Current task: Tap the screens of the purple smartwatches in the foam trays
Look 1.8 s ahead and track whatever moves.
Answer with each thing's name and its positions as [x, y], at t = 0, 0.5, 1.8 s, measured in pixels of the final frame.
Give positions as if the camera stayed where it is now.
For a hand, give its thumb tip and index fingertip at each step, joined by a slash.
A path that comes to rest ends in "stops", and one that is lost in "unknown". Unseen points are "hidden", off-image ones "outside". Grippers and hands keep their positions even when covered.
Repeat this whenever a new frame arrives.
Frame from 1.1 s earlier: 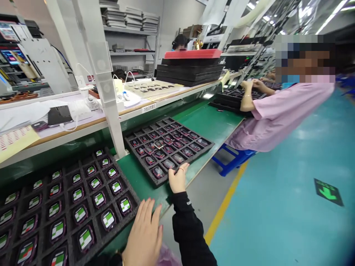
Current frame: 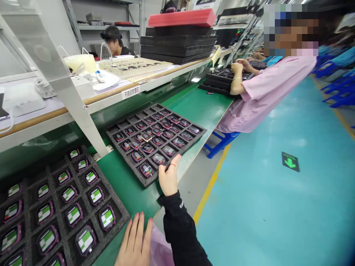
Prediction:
left hand: [147, 239]/[150, 219] [147, 237]/[150, 218] [135, 198]/[138, 187]

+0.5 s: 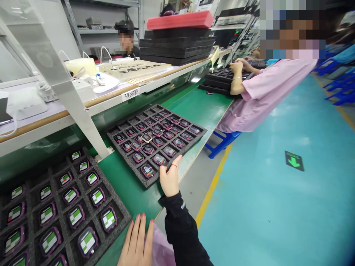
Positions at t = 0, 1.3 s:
left hand: [149, 238]/[152, 220] [137, 200]/[139, 188]

